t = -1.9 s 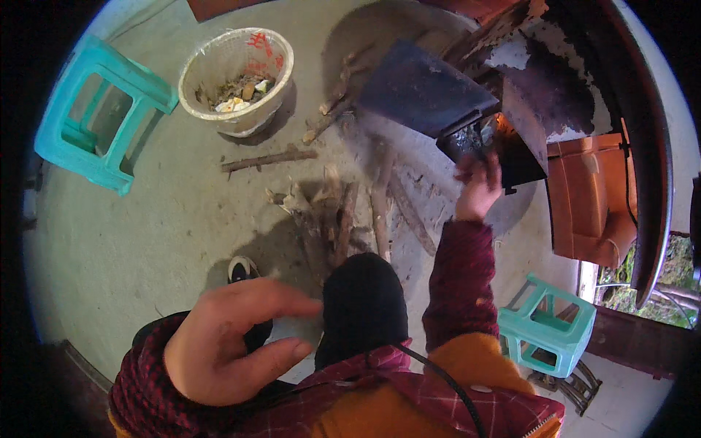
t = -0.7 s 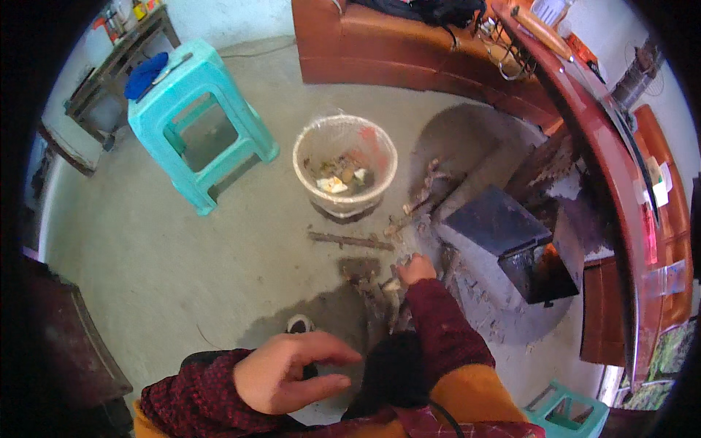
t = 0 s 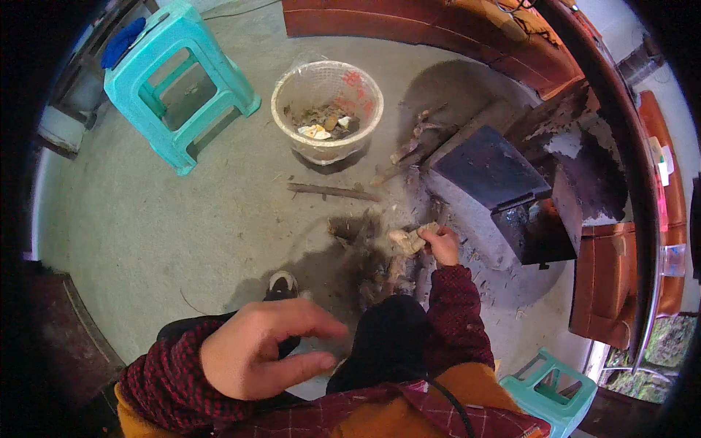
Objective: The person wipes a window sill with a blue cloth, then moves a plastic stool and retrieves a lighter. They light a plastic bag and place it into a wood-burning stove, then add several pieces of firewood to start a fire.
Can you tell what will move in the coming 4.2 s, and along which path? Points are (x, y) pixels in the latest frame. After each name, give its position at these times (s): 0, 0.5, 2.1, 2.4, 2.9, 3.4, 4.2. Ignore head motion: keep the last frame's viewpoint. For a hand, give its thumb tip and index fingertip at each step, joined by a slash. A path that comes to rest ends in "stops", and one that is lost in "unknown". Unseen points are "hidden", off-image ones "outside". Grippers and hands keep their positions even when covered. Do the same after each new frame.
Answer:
thick forked piece of firewood: (405, 241) (391, 202) (383, 193) stops
long branch with a pale splintered end: (359, 266) (359, 266) (408, 221) (387, 222) (303, 216) (304, 226) (285, 267)
left hand: (328, 365)/(341, 336) (336, 365)/(348, 341) (348, 259)/(354, 249) (325, 251)/(330, 236) (236, 249)/(233, 235) (232, 254)/(233, 244) (241, 283)/(237, 278)
right hand: (421, 230)/(425, 233) (407, 228)/(404, 232) (406, 229)/(427, 233) (399, 207)/(410, 206) (332, 201)/(330, 204) (357, 196)/(354, 194) (332, 241)/(333, 243)

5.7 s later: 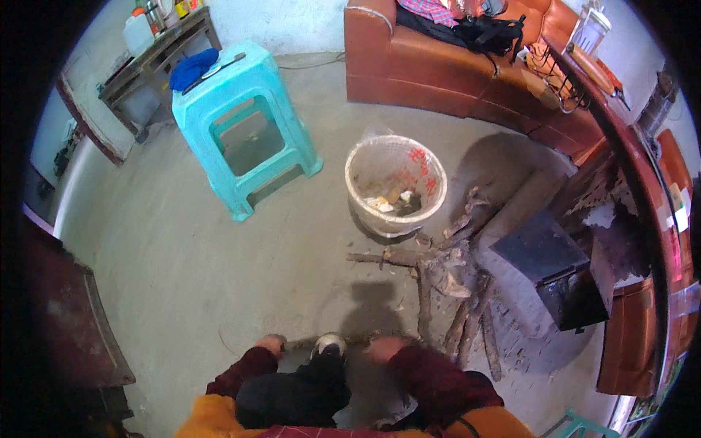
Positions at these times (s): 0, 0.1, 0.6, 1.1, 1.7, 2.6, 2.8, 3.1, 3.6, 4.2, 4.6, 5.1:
long branch with a pale splintered end: (325, 341) (323, 339) (350, 286) (357, 315) (351, 321) (373, 316) (392, 324) (415, 331) (416, 341) hidden hidden hidden
short pale splintered piece of wood: hidden hidden (466, 295) (570, 288) hidden hidden hidden hidden hidden hidden hidden hidden
left hand: (283, 349)/(282, 346) (283, 350)/(283, 347) (294, 280)/(295, 277) (308, 297)/(307, 292) (298, 314)/(297, 308) (328, 307)/(338, 295) (349, 317)/(360, 304) (369, 316)/(393, 289) (381, 306)/(405, 284) (406, 316)/(449, 312) (415, 424)/(466, 411) outside
right hand: (363, 358)/(368, 358) (341, 367)/(347, 369) (482, 292)/(485, 305) (562, 295)/(561, 292) (574, 262)/(581, 255) (444, 351)/(452, 327) (438, 357)/(445, 340) (455, 357)/(462, 348) (473, 376)/(485, 366) (466, 392)/(501, 378) outside unknown

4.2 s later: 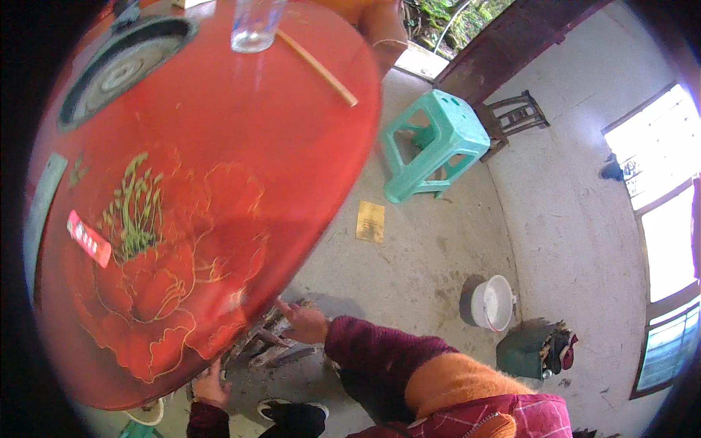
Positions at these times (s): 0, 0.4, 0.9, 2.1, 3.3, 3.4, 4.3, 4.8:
left hand: (225, 387)/(215, 354) (295, 426)/(283, 394) (398, 356)/(389, 317) (435, 131)/(421, 117) outside outside outside outside
right hand: (288, 333)/(277, 296) (358, 383)/(359, 345) (489, 304)/(492, 282) (452, 172)/(447, 166) (329, 10)/(332, 17) outside/(316, 5) outside unknown

